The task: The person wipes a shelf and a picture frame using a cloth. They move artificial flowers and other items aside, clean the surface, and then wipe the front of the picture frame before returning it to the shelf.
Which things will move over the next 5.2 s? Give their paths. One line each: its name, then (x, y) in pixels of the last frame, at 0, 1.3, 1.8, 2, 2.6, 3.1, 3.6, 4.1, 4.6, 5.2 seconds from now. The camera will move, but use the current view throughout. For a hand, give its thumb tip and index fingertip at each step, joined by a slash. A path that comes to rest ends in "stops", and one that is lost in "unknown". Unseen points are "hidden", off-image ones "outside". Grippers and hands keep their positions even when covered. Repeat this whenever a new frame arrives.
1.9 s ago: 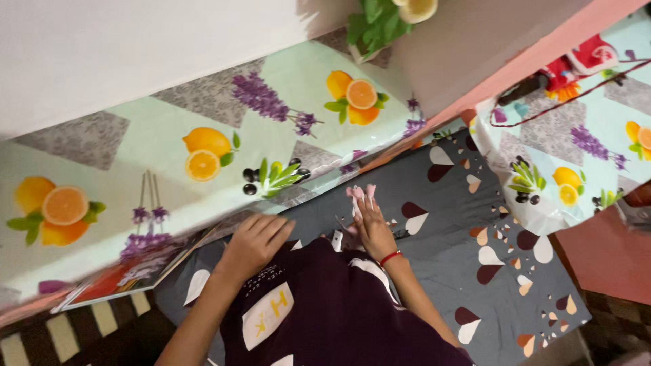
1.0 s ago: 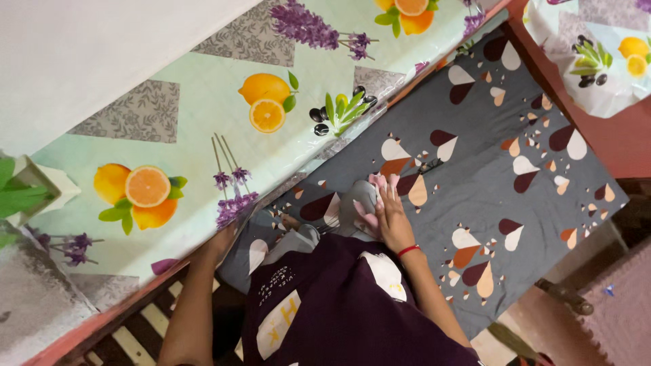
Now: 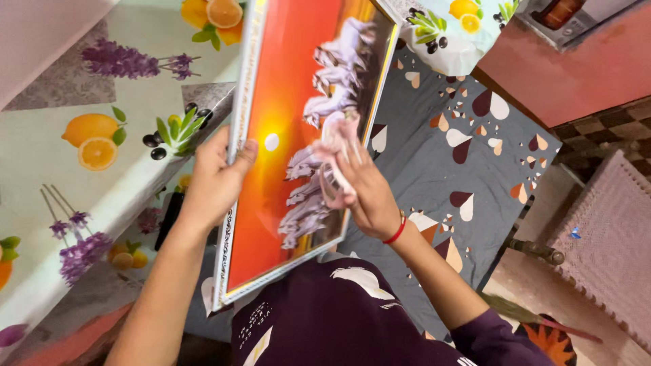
framed picture of white horses: (305, 137) (436, 149) (422, 140) (436, 144) (476, 160) (437, 136) (481, 155) (449, 141) (446, 142) (452, 139)
pink patterned cloth: (336, 158) (442, 7) (443, 191) (381, 191) (433, 8) (490, 181) (527, 97) (389, 172) (490, 175) (374, 228)
left hand: (257, 141)/(259, 131) (325, 176)/(331, 151) (314, 178)/(317, 151) (327, 178)/(329, 151) (358, 181)/(357, 153) (329, 179)/(328, 153) (349, 183)/(353, 161) (331, 172)/(334, 180) (332, 172)/(338, 153) (339, 163)/(344, 168)
right hand: (346, 193)/(338, 155) (437, 28)/outside (415, 218)/(427, 183) (375, 228)/(374, 192) (429, 20)/outside (470, 206)/(489, 177) (500, 128)/(519, 92) (376, 215)/(375, 176) (471, 203)/(487, 172) (375, 272)/(368, 234)

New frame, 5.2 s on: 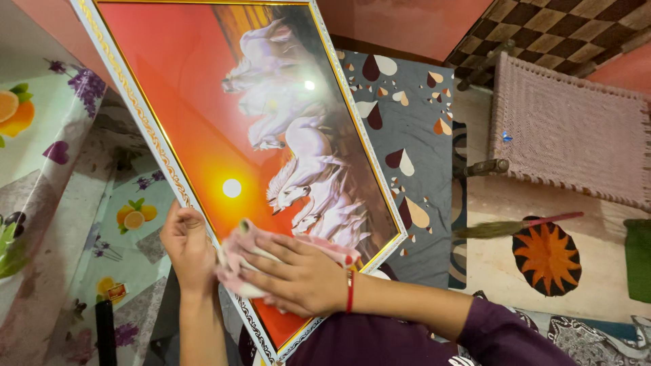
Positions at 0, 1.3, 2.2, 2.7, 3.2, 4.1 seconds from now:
framed picture of white horses: (259, 153) (203, 142) (230, 150) (236, 141) (230, 149) (173, 118)
pink patterned cloth: (249, 259) (343, 204) (171, 141) (174, 2) (300, 28) (350, 179)
left hand: (191, 209)/(205, 209) (125, 217)/(152, 220) (199, 224)/(205, 202) (206, 223)/(215, 216) (191, 228)/(199, 213) (126, 220)/(148, 211)
right hand: (267, 302)/(240, 270) (346, 235)/(338, 205) (195, 195)/(173, 156) outside outside (366, 161)/(361, 150)

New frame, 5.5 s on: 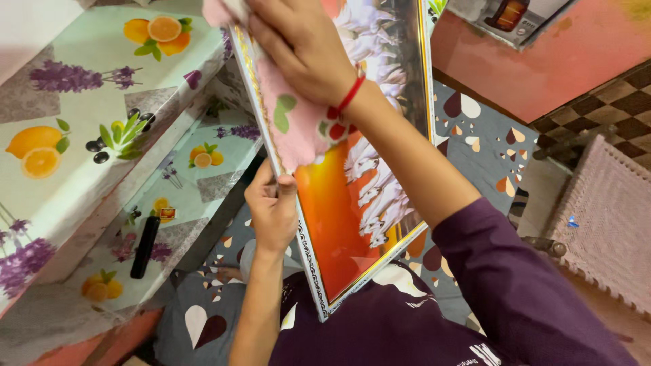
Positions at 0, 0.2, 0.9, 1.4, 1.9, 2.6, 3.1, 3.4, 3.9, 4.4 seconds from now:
framed picture of white horses: (346, 137) (339, 137) (289, 97) (242, 239) (184, 244) (37, 112) outside outside outside hidden
pink patterned cloth: (285, 97) (293, 133) (321, 298) (390, 190) (311, 132) (194, 45) (140, 20) (107, 4) (132, 77) (109, 125)
left hand: (287, 177)/(295, 158) (251, 184)/(291, 153) (243, 133)/(241, 118) (226, 284)/(230, 247) (148, 334)/(143, 276) outside outside outside outside unknown
right hand: (257, 44)/outside (284, 138)/(254, 109) (329, 317)/(303, 316) (375, 165)/(388, 115) (328, 94)/(314, 89) outside outside outside (118, 17)/(104, 23) (84, 118)/(88, 78)

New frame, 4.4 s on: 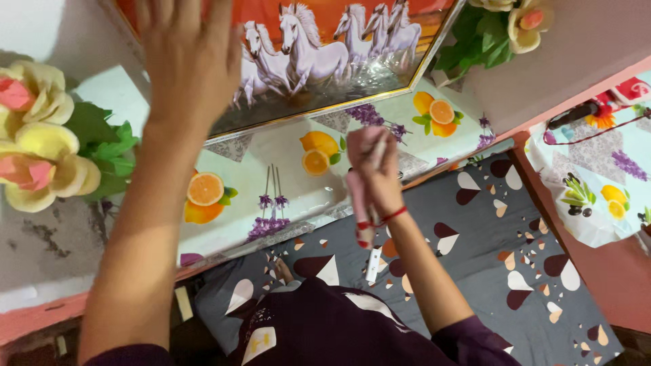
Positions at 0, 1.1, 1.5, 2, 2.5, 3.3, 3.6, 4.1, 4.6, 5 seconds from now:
framed picture of white horses: hidden (294, 44) (288, 76) stops
pink patterned cloth: (366, 173) (303, 166) (318, 153) (296, 150) (249, 168) (315, 141) (229, 177) (273, 159) (145, 219) (312, 154)
right hand: (358, 161)/(376, 132) (292, 195)/(280, 169) (296, 172)/(295, 142) (278, 171)/(275, 140) (233, 199)/(227, 167) (299, 168)/(300, 138) (233, 209)/(224, 179) (268, 190)/(263, 159) (159, 257)/(138, 229) (296, 181)/(296, 150)

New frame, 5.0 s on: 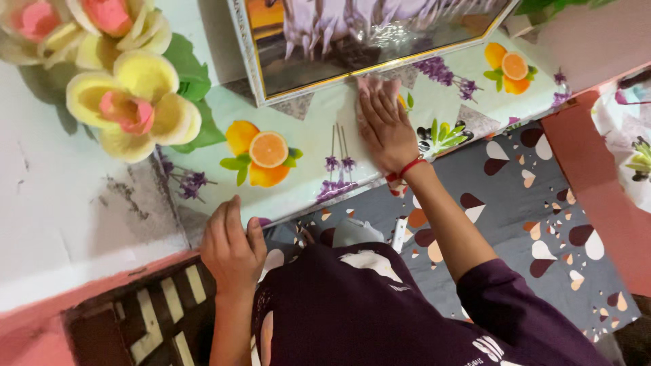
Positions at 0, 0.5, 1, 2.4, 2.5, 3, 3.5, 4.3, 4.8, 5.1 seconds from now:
pink patterned cloth: (376, 97) (364, 98) (338, 97) (449, 58) (454, 56) (553, 46) (356, 119) (234, 187) (362, 141) (435, 116)
left hand: (255, 211)/(237, 192) (324, 143)/(311, 101) (321, 145)/(310, 103) (327, 143)/(321, 102) (326, 143)/(320, 101) (322, 145)/(312, 100) (290, 156)/(286, 147) (215, 239)/(209, 196) (214, 215)/(195, 183) (204, 213)/(184, 187)
right hand: (356, 127)/(358, 92) (352, 135)/(353, 101) (335, 137)/(335, 102) (441, 90)/(443, 62) (444, 91)/(444, 62) (526, 64)/(537, 40) (357, 159)/(347, 125) (256, 210)/(229, 195) (370, 179)/(359, 146) (434, 157)/(434, 120)

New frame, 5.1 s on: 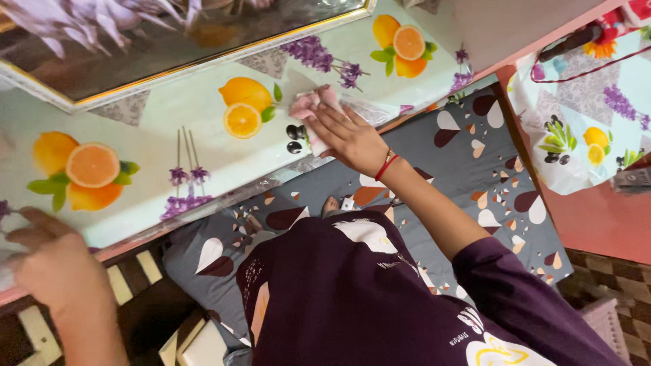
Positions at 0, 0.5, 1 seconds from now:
pink patterned cloth: (315, 112) (445, 67) (443, 149)
right hand: (324, 156)/(311, 117) (436, 105)/(441, 68) (443, 149)/(441, 120)

